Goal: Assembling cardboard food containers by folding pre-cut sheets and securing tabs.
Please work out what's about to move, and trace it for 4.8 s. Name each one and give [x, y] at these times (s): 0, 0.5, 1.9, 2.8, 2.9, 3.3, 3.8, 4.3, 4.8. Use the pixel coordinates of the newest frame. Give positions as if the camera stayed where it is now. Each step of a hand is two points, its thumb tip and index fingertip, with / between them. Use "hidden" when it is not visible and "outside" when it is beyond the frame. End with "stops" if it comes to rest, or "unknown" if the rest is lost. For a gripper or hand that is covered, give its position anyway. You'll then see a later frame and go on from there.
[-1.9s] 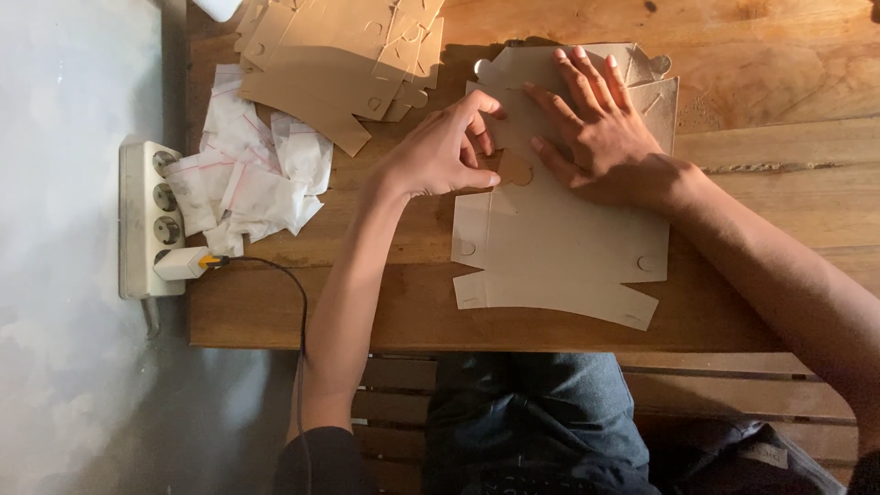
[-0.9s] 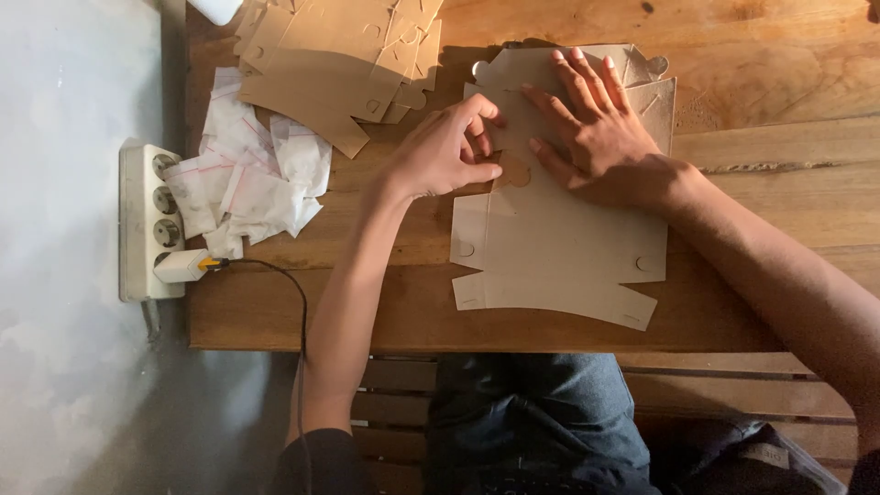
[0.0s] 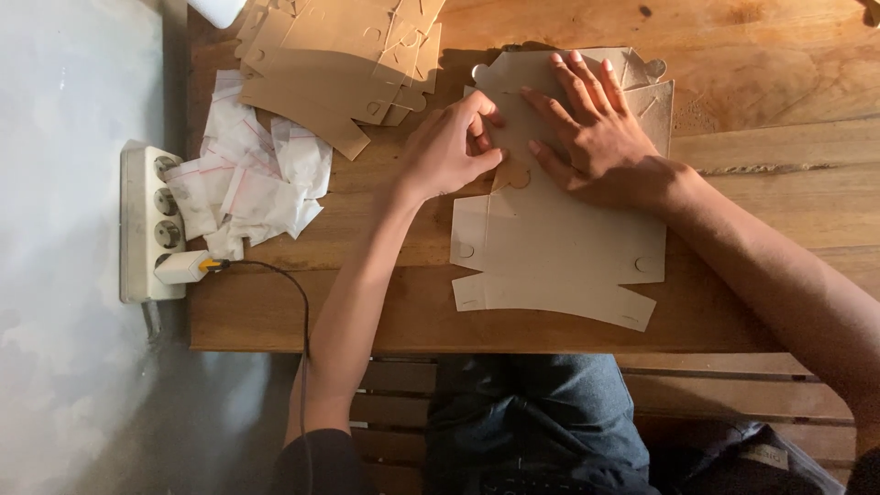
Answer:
die-cut cardboard box blank: [562, 184] [563, 184] [565, 185] [565, 170] [567, 153] [547, 78] [548, 111] [578, 119] [563, 135]
left hand: [503, 154]/[491, 118] [492, 184]/[491, 126] [491, 189]/[489, 126] [475, 163]/[487, 148] [477, 145]/[484, 123] [473, 121]/[463, 119] [512, 130]/[487, 116] [575, 189]/[554, 129] [561, 174]/[551, 118]
right hand: [534, 149]/[527, 85] [534, 148]/[527, 85] [533, 148]/[526, 84] [646, 163]/[634, 141] [669, 134]/[648, 116] [641, 100]/[636, 106] [623, 110]/[616, 109] [615, 129]/[597, 116] [591, 173]/[569, 136]

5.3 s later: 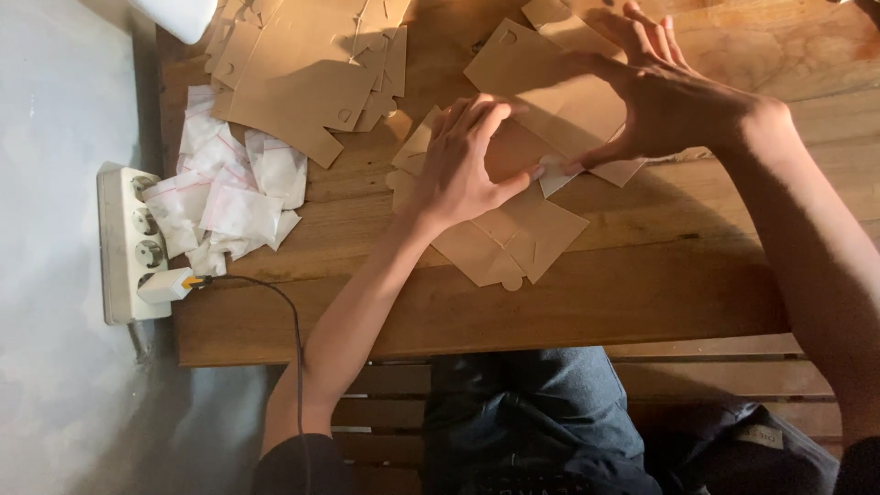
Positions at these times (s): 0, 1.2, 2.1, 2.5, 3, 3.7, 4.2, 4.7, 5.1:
right hand: [581, 179]/[565, 63] [584, 182]/[580, 43] [546, 203]/[538, 62] [571, 192]/[562, 54] [585, 178]/[585, 38] [569, 193]/[550, 69] [584, 178]/[570, 49] [548, 204]/[536, 68] [567, 194]/[552, 64]

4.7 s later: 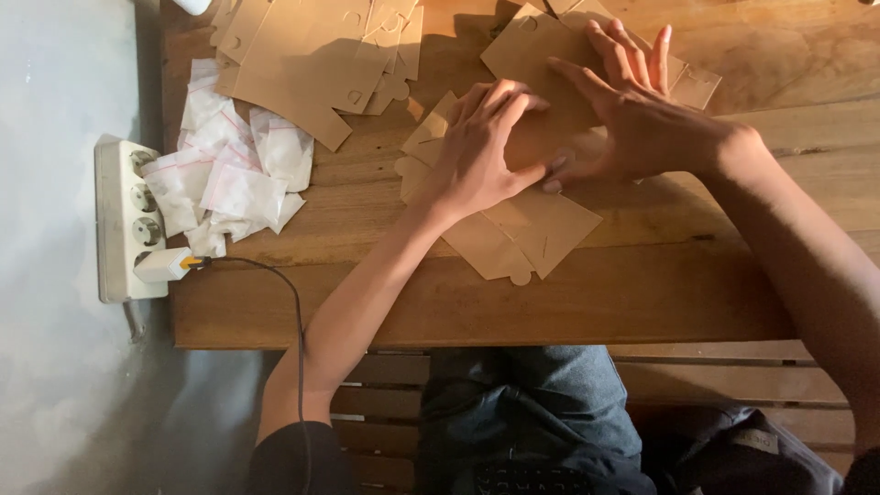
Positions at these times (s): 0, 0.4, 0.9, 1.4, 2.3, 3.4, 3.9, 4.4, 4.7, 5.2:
right hand: [560, 199]/[555, 56] [580, 189]/[572, 52] [598, 173]/[596, 36] [568, 190]/[576, 39] [588, 178]/[577, 56] [565, 198]/[557, 61] [607, 163]/[613, 26] [553, 205]/[544, 69] [570, 194]/[566, 55] [601, 171]/[604, 32]

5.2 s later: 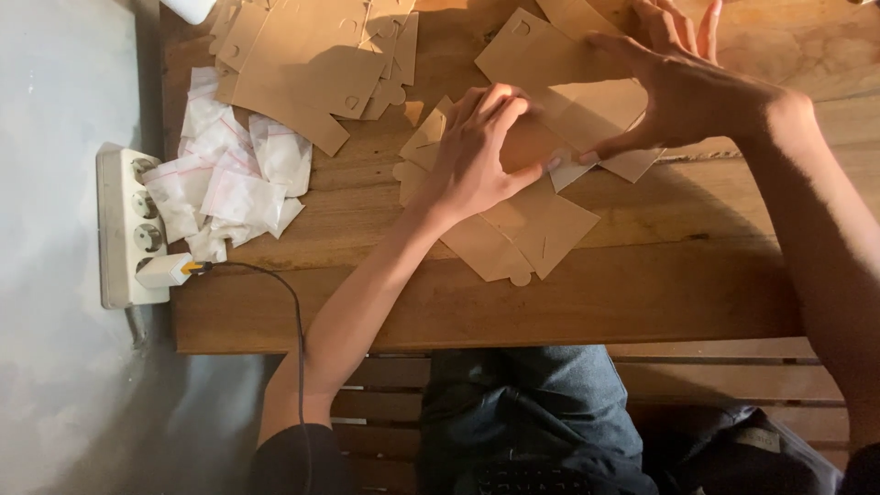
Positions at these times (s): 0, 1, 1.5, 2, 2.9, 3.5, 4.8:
die-cut cardboard box blank: [539, 124] [539, 124] [549, 146] [582, 199] stops
left hand: [544, 163]/[528, 111] [541, 166]/[532, 113] [565, 180]/[561, 142] [553, 231]/[577, 216] [561, 232]/[589, 206] stops
right hand: [595, 172]/[596, 37] [584, 177]/[580, 42] [583, 128]/[571, 62] [602, 144]/[592, 44] [578, 141]/[592, 25] [595, 142]/[599, 28] [614, 142]/[625, 21]

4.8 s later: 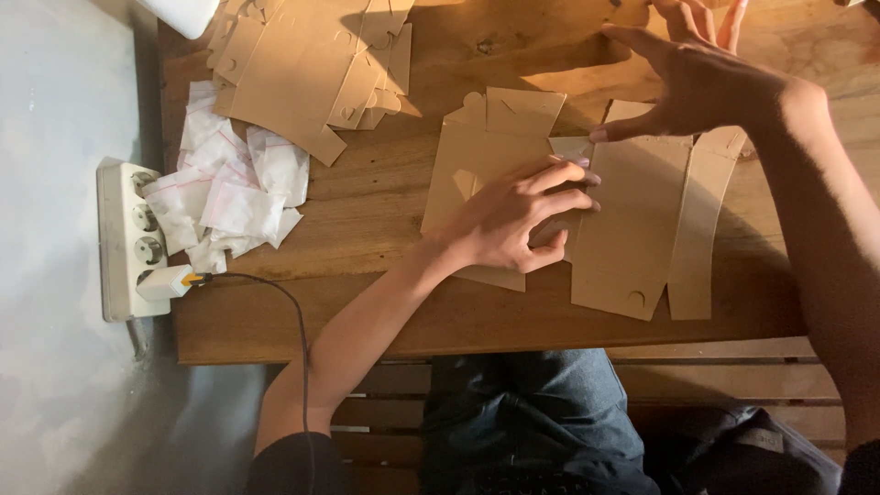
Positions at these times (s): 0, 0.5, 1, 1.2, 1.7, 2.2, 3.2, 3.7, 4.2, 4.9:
right hand: [606, 148]/[614, 29] [569, 149]/[579, 39] [565, 150]/[570, 50] [585, 146]/[586, 48] [572, 148]/[587, 35] [535, 152]/[557, 45] [585, 150]/[593, 32] [543, 153]/[578, 30] [596, 141]/[599, 41] [553, 148]/[561, 48]

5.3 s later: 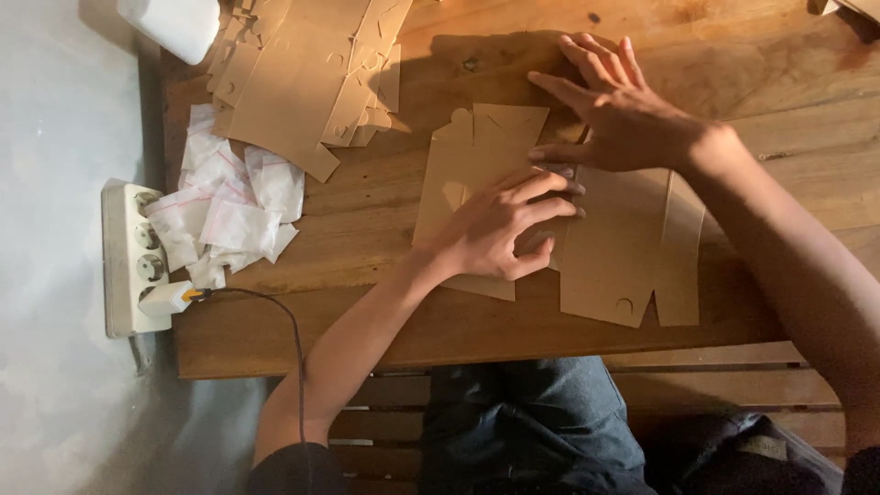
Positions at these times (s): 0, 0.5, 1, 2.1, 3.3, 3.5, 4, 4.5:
die-cut cardboard box blank: [568, 216] [568, 213] [567, 214] [567, 215] [572, 179] [529, 135] [485, 98] [494, 121]
left hand: [545, 245]/[571, 214] [546, 242]/[573, 214] [546, 244]/[570, 214] [549, 247]/[574, 216] [521, 196]/[516, 184] [466, 145]/[449, 138] [388, 67]/[388, 83] [431, 100]/[414, 109]
right hand: [539, 160]/[535, 72] [585, 158]/[573, 69] [545, 162]/[546, 63] [573, 154]/[557, 72] [584, 163]/[556, 159] [611, 133]/[568, 117] [587, 128]/[562, 103] [585, 113]/[582, 122]

